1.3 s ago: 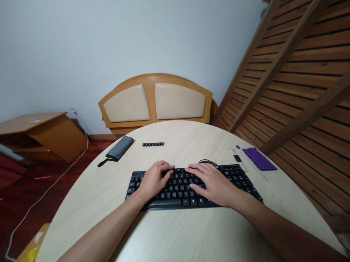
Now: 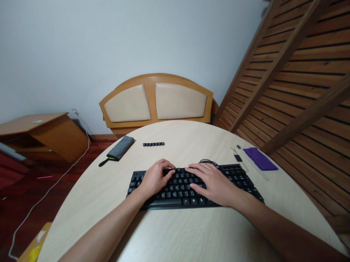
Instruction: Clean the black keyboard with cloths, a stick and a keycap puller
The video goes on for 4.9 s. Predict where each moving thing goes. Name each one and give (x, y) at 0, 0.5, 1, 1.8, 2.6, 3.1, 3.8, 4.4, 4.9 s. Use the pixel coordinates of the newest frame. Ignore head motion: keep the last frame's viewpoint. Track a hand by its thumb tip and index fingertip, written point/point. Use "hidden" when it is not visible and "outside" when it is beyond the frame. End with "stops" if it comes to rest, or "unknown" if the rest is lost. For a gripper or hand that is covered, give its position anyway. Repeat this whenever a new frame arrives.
black keycap: (163, 143) (163, 143) (163, 143) (163, 143) (166, 147) (168, 168) stops
left hand: (173, 170)/(175, 170) (174, 171)/(175, 171) (173, 171)/(175, 171) (160, 148)/(162, 143) (165, 149)/(167, 148) (166, 168)/(168, 166) (168, 171)/(171, 170) stops

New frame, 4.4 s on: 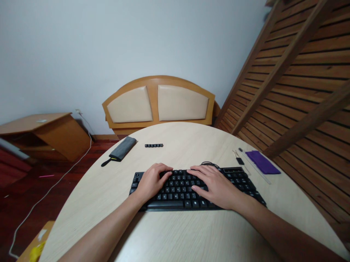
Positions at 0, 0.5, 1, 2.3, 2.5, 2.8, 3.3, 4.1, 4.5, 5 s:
black keycap: (162, 145) (162, 145) (162, 145) (162, 145) (162, 146) (164, 148) (164, 169) (165, 171) stops
left hand: (170, 172)/(173, 171) (171, 172)/(172, 171) (171, 172)/(173, 172) (158, 148)/(161, 143) (160, 147)/(163, 145) (163, 150)/(166, 149) (164, 170)/(166, 167) (164, 171)/(168, 171) stops

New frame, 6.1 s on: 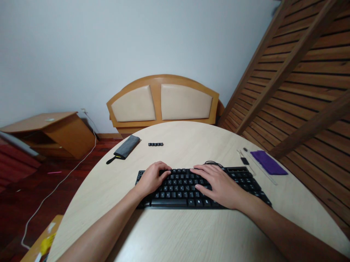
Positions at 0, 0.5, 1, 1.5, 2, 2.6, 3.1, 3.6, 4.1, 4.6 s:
black keycap: (150, 144) (150, 144) (150, 144) (146, 147) (136, 169) (138, 170) (139, 172) stops
left hand: (170, 171)/(172, 172) (171, 170)/(172, 170) (147, 148)/(147, 143) (146, 149)/(147, 149) (138, 170)/(140, 169) (139, 171)/(142, 170) (139, 172)/(143, 173) (141, 173)/(144, 173) stops

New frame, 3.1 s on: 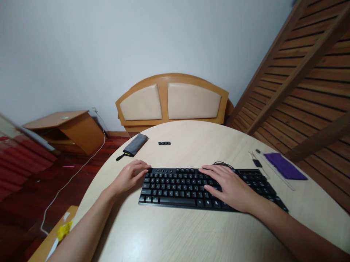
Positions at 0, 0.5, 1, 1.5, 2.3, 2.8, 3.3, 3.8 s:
black keycap: (170, 143) (170, 143) (170, 143) (170, 143) (170, 143) (169, 143) (171, 157) (171, 168)
left hand: (148, 170)/(151, 170) (149, 171)/(152, 171) (150, 170)/(151, 171) (150, 170)/(152, 172) (160, 179)/(161, 172) (161, 180)/(164, 171) stops
right hand: (206, 185)/(199, 171) (205, 185)/(199, 172) (205, 185)/(199, 171) (205, 185)/(199, 172) (187, 159)/(188, 158) (168, 147)/(170, 141) (172, 159)/(172, 160) (172, 170)/(171, 171)

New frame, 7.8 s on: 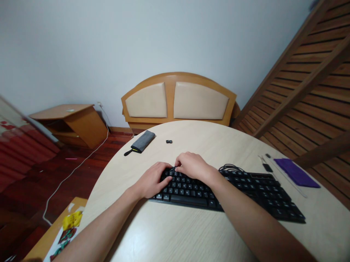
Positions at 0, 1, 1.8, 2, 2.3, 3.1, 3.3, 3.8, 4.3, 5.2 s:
black keycap: (168, 141) (168, 141) (168, 141) (168, 142) (164, 151) (168, 167) (169, 167) (169, 167) (167, 168) hidden
black keycap: (171, 141) (171, 141) (171, 141) (171, 141) (171, 141) (171, 141) (171, 141) (171, 141) (171, 141) (170, 151)
left hand: (171, 177)/(173, 169) (170, 175)/(172, 168) (168, 144)/(168, 139) (167, 144)/(168, 143) (165, 153)/(165, 151) (167, 168)/(169, 167) (168, 168)/(171, 168) (168, 168)/(171, 169) (167, 168)/(169, 170) (166, 167)/(166, 168)
right hand: (177, 168)/(176, 167) (177, 169)/(177, 167) (179, 168)/(177, 165) (178, 168)/(177, 165) (178, 169)/(177, 166) (180, 169)/(178, 167) (180, 168)/(178, 167) (180, 168)/(178, 167) (177, 168)/(177, 168) (169, 152)/(170, 149)

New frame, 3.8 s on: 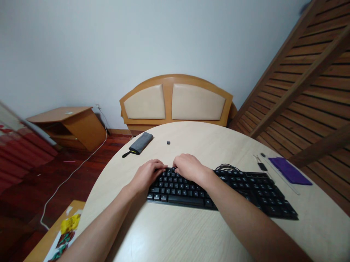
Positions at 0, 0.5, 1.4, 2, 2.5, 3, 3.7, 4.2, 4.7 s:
black keyboard: (214, 189) (214, 189) (214, 189) (213, 189) (213, 189) (213, 189) (206, 178) (204, 171) (203, 171)
black keycap: (168, 143) (168, 143) (167, 152) (168, 167) (166, 167) hidden hidden hidden hidden
left hand: (165, 169)/(168, 170) (165, 169)/(167, 171) (163, 168)/(164, 169) (162, 168)/(163, 169) (162, 168)/(163, 169) (162, 168)/(163, 169) (186, 181)/(184, 165) (180, 166)/(178, 155) (147, 148)/(144, 142)
right hand: (177, 169)/(175, 168) (174, 169)/(174, 169) (166, 153)/(167, 150) (169, 168)/(167, 168) (167, 168)/(166, 169) (173, 174)/(171, 169) (217, 196)/(217, 165) (214, 179)/(212, 162) (221, 173)/(217, 162)

